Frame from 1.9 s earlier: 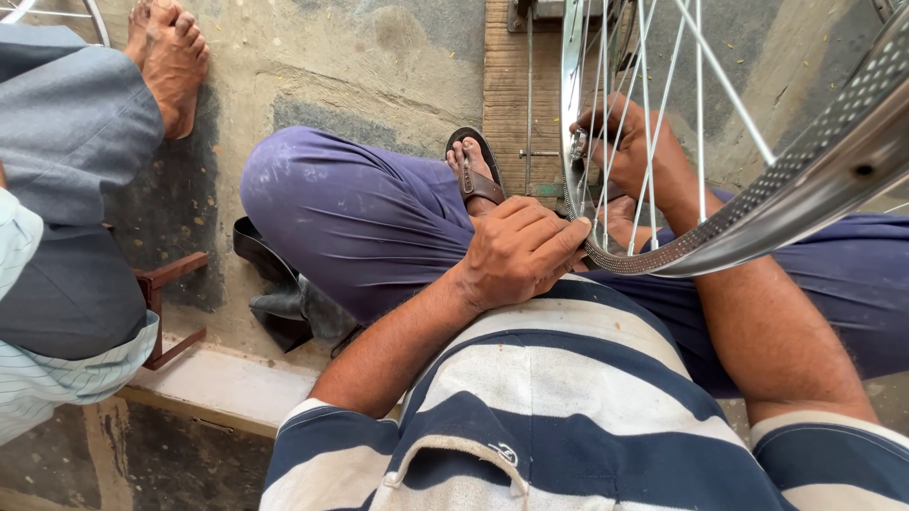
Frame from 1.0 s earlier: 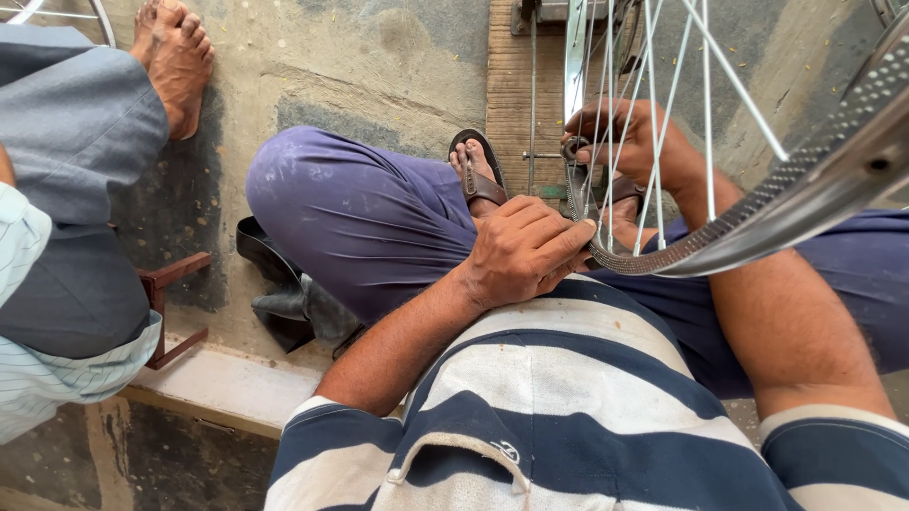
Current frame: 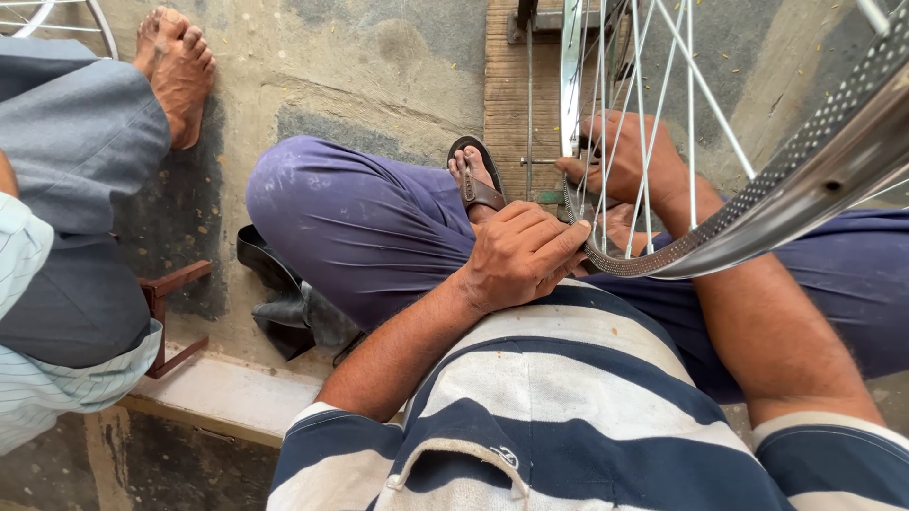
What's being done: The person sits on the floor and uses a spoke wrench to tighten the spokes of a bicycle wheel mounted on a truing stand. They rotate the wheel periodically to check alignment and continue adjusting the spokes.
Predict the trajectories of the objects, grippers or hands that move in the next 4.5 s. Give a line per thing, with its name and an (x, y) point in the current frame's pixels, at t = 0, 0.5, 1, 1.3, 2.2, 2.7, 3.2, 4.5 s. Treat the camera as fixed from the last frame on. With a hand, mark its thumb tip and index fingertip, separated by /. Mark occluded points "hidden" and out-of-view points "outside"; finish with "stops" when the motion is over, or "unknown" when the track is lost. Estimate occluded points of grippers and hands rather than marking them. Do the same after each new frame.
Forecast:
left hand: (590, 256)/(586, 226) (608, 275)/(594, 224) (576, 237)/(569, 220) (570, 233)/(569, 209) (574, 234)/(570, 209) (543, 155)/(539, 148) (531, 155)/(538, 155) (629, 302)/(611, 236)
right hand: (559, 165)/(587, 141) (573, 150)/(583, 121) (616, 102)/(634, 91) (621, 96)/(637, 88) (621, 98)/(635, 88) (626, 98)/(636, 89) (622, 100)/(633, 92) (617, 103)/(628, 89)

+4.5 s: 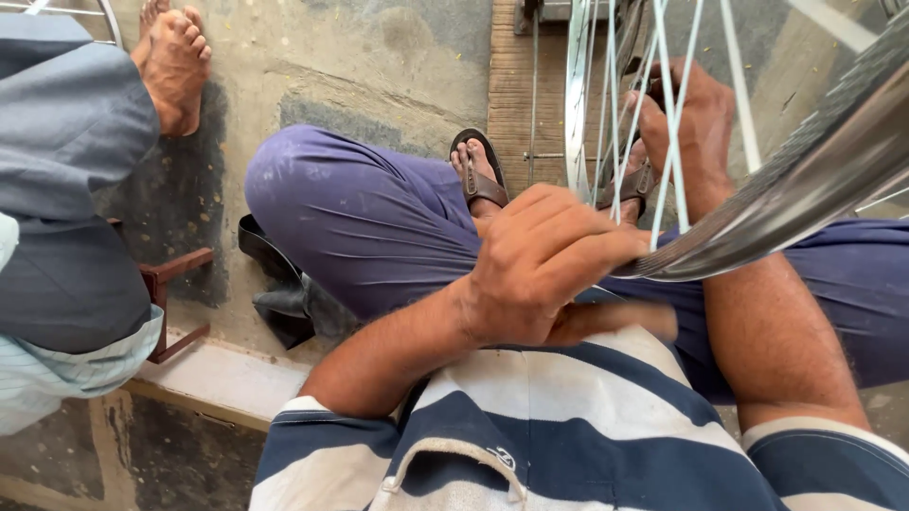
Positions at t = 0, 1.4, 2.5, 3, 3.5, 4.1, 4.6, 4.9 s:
silver spoked bicycle wheel: (717, 121) (733, 139) (725, 116) (730, 124) (721, 120) (729, 120) (729, 118) (730, 113)
left hand: (643, 303)/(626, 235) (612, 112)/(598, 49) (609, 103)/(593, 46) (605, 111)/(590, 49) (609, 121)/(592, 67) (615, 127)/(592, 65) (613, 128)/(595, 68) (619, 123)/(596, 61)
right hand: (636, 95)/(648, 80) (594, 147)/(587, 113) (589, 161)/(585, 139) (578, 172)/(590, 144) (623, 119)/(617, 108) (604, 151)/(612, 135) (594, 145)/(606, 135) (590, 154)/(606, 135)

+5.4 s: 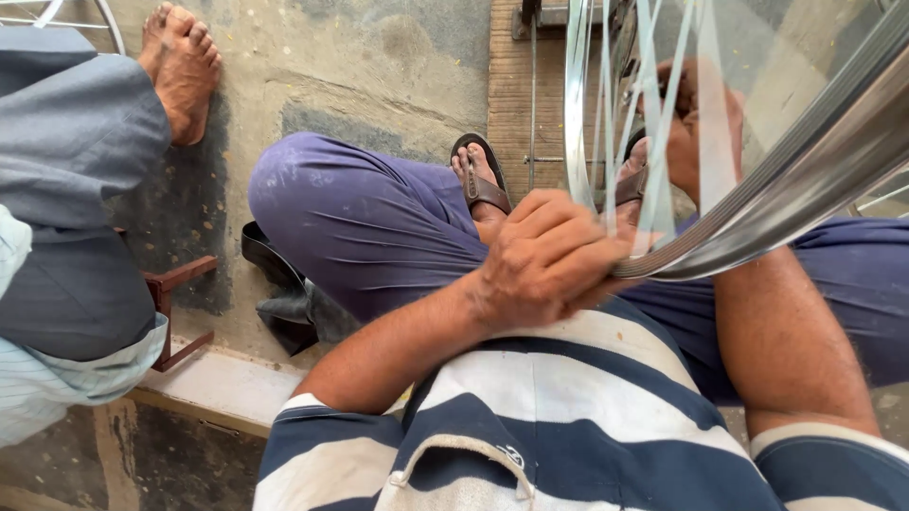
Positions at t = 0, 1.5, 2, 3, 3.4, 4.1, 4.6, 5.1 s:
silver spoked bicycle wheel: (720, 124) (712, 123) (723, 115) (731, 111) (729, 81) (705, 97) (718, 115) (730, 124)
small metal spoke wrench: hidden (635, 87) (618, 104) (589, 133) (589, 147) hidden hidden hidden
left hand: (630, 280)/(622, 242) (593, 266)/(582, 229) (629, 111)/(615, 51) (604, 148)/(594, 118) (604, 97)/(591, 63) (618, 127)/(598, 48) (619, 127)/(594, 50) (614, 127)/(589, 55)
right hand: (649, 98)/(653, 85) (647, 97)/(641, 86) (609, 147)/(608, 128) (610, 156)/(615, 138) (600, 159)/(600, 140) (604, 137)/(595, 123) (589, 151)/(597, 136) (616, 125)/(616, 101)

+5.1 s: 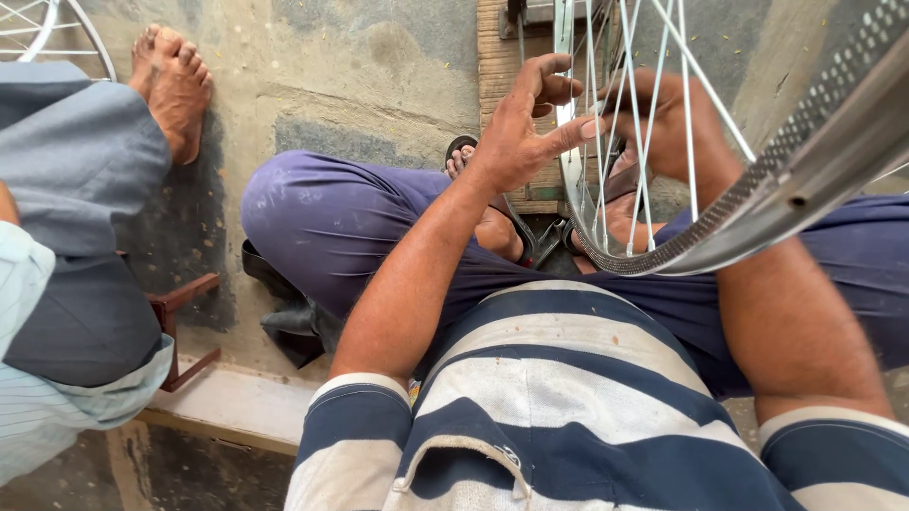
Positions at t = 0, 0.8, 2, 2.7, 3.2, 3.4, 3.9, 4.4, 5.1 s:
silver spoked bicycle wheel: (710, 124) (711, 113) (708, 118) (700, 113) (700, 111) (699, 112) (695, 111) stops
small metal spoke wrench: hidden hidden hidden hidden hidden hidden (622, 78) (612, 92) (565, 143)
left hand: (594, 133)/(566, 60) (591, 143)/(570, 66) (590, 130)/(561, 61) (568, 245)/(562, 213) (571, 248)/(567, 215) (571, 247)/(566, 215) (568, 245)/(563, 216) (580, 256)/(569, 225) (571, 245)/(568, 217)
right hand: (598, 128)/(597, 103) (584, 146)/(585, 124) (581, 131)/(589, 102) (620, 89)/(626, 75) (621, 88)/(631, 76) (619, 88)/(628, 76) (626, 88)/(634, 82) (615, 96)/(628, 81) (574, 152)/(570, 134)

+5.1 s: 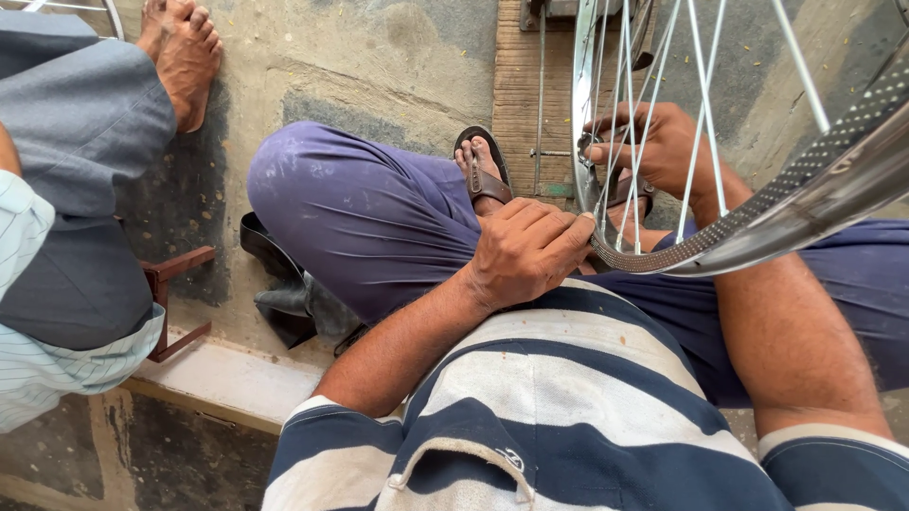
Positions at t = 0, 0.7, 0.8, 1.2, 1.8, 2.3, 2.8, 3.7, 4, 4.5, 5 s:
small metal spoke wrench: (588, 142) (595, 145) (593, 147) (592, 166) (597, 180) (591, 146) (651, 95) (644, 94) (648, 92) stops
left hand: (589, 246)/(590, 217) (592, 248)/(591, 220) (594, 251)/(592, 221) (602, 256)/(600, 226) (612, 264)/(612, 233) (625, 274)/(612, 222) (595, 236)/(596, 204) (589, 234)/(588, 202) (590, 236)/(589, 203) (599, 250)/(592, 224) (600, 253)/(593, 222)
right hand: (596, 152)/(593, 134) (562, 151)/(609, 137) (563, 155)/(603, 135) (593, 182)/(578, 152) (598, 193)/(587, 166) (597, 145)/(586, 131) (661, 91)/(662, 80) (657, 84)/(662, 83) (661, 95)/(663, 87) (672, 92)/(670, 88) (671, 101)/(669, 88)

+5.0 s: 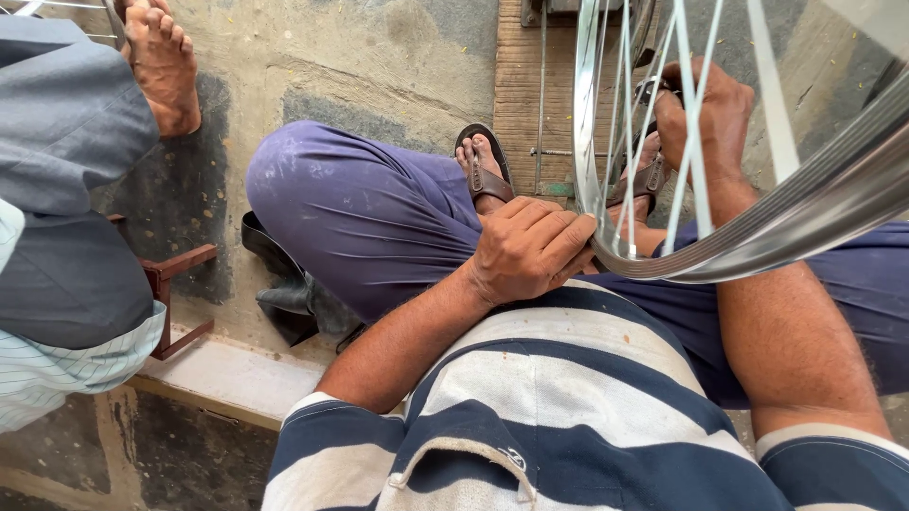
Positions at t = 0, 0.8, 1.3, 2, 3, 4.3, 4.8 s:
small metal spoke wrench: (653, 88) (595, 127) (590, 126) (599, 133) (590, 141) hidden hidden
left hand: (599, 250)/(592, 218) (589, 243)/(587, 215) (589, 241)/(587, 213) (595, 252)/(593, 219) (595, 258)/(594, 222) (593, 242)/(594, 215) (582, 232)/(580, 203)
right hand: (671, 94)/(668, 82) (573, 145)/(612, 128) (580, 145)/(604, 123) (599, 150)/(594, 112) (585, 157)/(590, 125) (671, 71)/(668, 52) (675, 67)/(667, 52)

